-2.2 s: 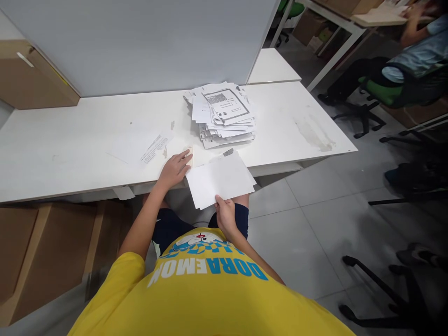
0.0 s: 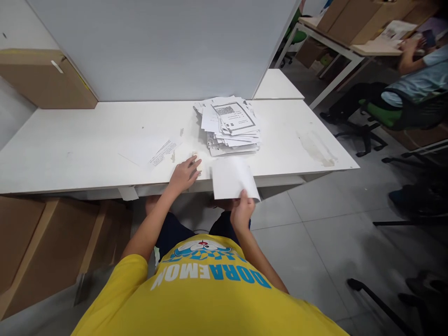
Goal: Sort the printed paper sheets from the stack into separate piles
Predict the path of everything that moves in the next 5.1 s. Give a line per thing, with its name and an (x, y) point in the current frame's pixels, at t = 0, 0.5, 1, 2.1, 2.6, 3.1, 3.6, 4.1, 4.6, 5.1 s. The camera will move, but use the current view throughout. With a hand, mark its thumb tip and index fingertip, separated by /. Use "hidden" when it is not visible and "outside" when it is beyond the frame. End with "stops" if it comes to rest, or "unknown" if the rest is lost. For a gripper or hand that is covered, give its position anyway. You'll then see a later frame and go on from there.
blank white paper sheets: (234, 178) (233, 129) hidden (228, 110) stops
printed certificate sheets with grey border: (153, 152) (153, 158) (163, 175) (193, 184) (207, 192) (219, 192) (219, 197) (220, 189) (220, 185) (223, 183)
left hand: (199, 171)/(201, 161) (158, 175)/(155, 162) (147, 194)/(155, 183) (173, 193)/(170, 184) (192, 183)/(191, 169) (203, 186)/(202, 171) (207, 183)/(215, 172) (194, 173)/(196, 161) (195, 172)/(194, 158) (191, 171)/(182, 157)
right hand: (244, 188)/(239, 187) (240, 131)/(239, 135) unknown

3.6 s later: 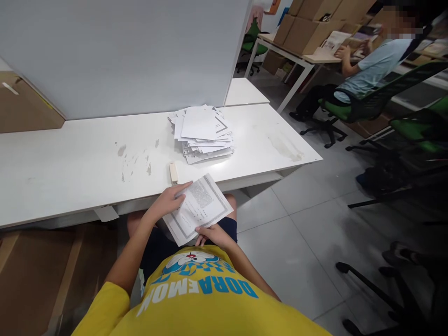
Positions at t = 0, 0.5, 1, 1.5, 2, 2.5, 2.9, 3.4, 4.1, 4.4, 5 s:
printed certificate sheets with grey border: (197, 208) (198, 199) (198, 195) (200, 194) (199, 198) (200, 198) (200, 195) (202, 193) (202, 189) stops
left hand: (184, 195)/(192, 182) (172, 187)/(173, 174) (174, 185)/(171, 171) (167, 185)/(158, 172) (178, 194)/(178, 191) (176, 193)/(169, 182) (176, 190)/(171, 179) (178, 189)/(172, 179) (179, 188)/(176, 172) (177, 187)/(176, 173) (170, 189)/(176, 175)
right hand: (193, 231)/(191, 229) (196, 215)/(194, 207) (196, 207)/(193, 204) (198, 209)/(196, 203) (199, 212)/(202, 198) (201, 206)/(201, 197) (206, 202)/(207, 197) (204, 202)/(205, 197) (202, 197)/(202, 193) stops

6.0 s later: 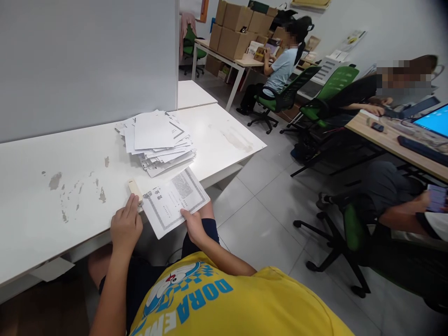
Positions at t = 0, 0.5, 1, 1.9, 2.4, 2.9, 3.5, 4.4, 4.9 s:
cream stapler: (134, 191) (135, 194) (135, 194) (136, 197) (143, 204) (121, 205) (107, 208) (100, 206) (98, 208)
printed certificate sheets with grey border: (175, 202) (205, 156) (152, 131) (156, 136) (156, 136) (156, 136) (156, 136) (149, 135) (150, 149)
left hand: (135, 213)/(137, 195) (138, 215)/(138, 197) (139, 218)/(141, 201) (147, 204)/(147, 193) (147, 208)/(137, 190) (117, 211)/(116, 204) (101, 215)/(100, 207) (97, 213)/(94, 208) (108, 209)/(97, 195)
right hand: (181, 209)/(181, 202) (208, 174)/(210, 161) (158, 142)/(154, 132) (186, 206)/(180, 197) (149, 215)/(145, 202) (134, 203)/(130, 198) (119, 206)/(117, 202) (163, 143)/(167, 151) (165, 140)/(175, 147)

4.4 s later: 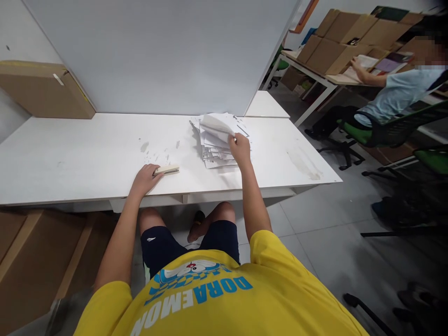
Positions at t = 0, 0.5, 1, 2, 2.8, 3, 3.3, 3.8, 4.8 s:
cream stapler: (167, 170) (170, 169) (168, 171) (168, 171) (178, 180) stops
printed certificate sheets with grey border: (221, 126) (216, 139) (211, 173) (205, 204) (214, 192) (218, 193) (217, 189) stops
left hand: (163, 174)/(161, 170) (173, 174)/(169, 161) (197, 173)/(196, 171) (191, 181)/(189, 186) (184, 182)/(186, 176) (184, 179)/(183, 170) (183, 178)/(182, 168) (184, 178)/(183, 170) (182, 180)/(182, 175)
right hand: (231, 136)/(233, 144) (234, 134)/(240, 143) (233, 147)/(229, 155) (215, 207)/(212, 206) (208, 204)/(207, 205) (209, 203)/(208, 204) (209, 201)/(207, 201) (208, 200)/(206, 202) (222, 198)/(218, 203)

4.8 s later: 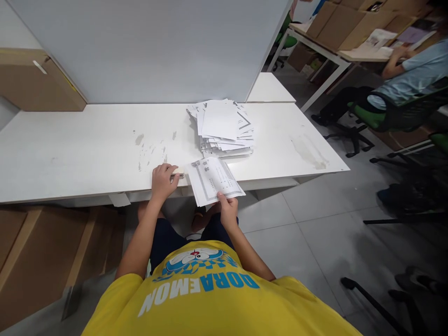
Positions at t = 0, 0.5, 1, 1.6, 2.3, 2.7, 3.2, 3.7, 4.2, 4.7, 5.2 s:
blank white paper sheets: (220, 120) (220, 120) (220, 120) (220, 120) (224, 124) (235, 111) (236, 154) (245, 171) (261, 190) hidden hidden
printed certificate sheets with grey border: (214, 180) (149, 118) (124, 139) (116, 147) stops
certificate sheet with large black characters: hidden hidden hidden hidden (212, 117) (212, 117) (215, 117) (227, 137) (238, 175) (239, 184) (231, 188)
left hand: (178, 174)/(178, 168) (178, 177)/(177, 173) (179, 178)/(177, 176) (175, 173)/(178, 166) (128, 164)/(119, 157) (137, 153)/(133, 144) (204, 139)/(205, 131) (219, 154)/(223, 151) (227, 197)/(233, 197) (204, 194)/(218, 190) (165, 176)/(169, 165)
right hand: (220, 191)/(216, 196) (160, 138)/(161, 142) (135, 127)/(138, 128) (200, 142)/(197, 143) (232, 136)/(228, 138) (250, 128)/(248, 122) (248, 168)/(245, 161) (251, 183)/(247, 177) (250, 190)/(244, 183) (241, 197)/(244, 189) (232, 206)/(237, 197)

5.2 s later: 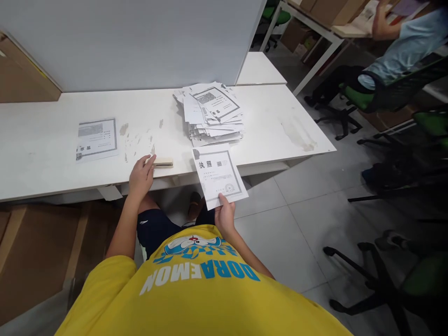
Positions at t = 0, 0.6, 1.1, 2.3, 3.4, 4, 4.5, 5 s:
certificate sheet with large black characters: (219, 175) (200, 179) (201, 178) (199, 180) (196, 178) (196, 178) (202, 175) (185, 171)
left hand: (152, 167)/(156, 156) (151, 169)/(156, 158) (151, 169)/(156, 158) (152, 168)/(156, 157) (168, 170)/(170, 154) (169, 171)/(175, 158) (170, 172)/(168, 157) (175, 181)/(172, 173)
right hand: (221, 192)/(226, 184) (202, 194)/(205, 185) (203, 195)/(209, 185) (201, 195)/(204, 187) (199, 193)/(203, 184) (199, 193)/(202, 184) (205, 196)/(210, 186) (191, 199)/(193, 188)

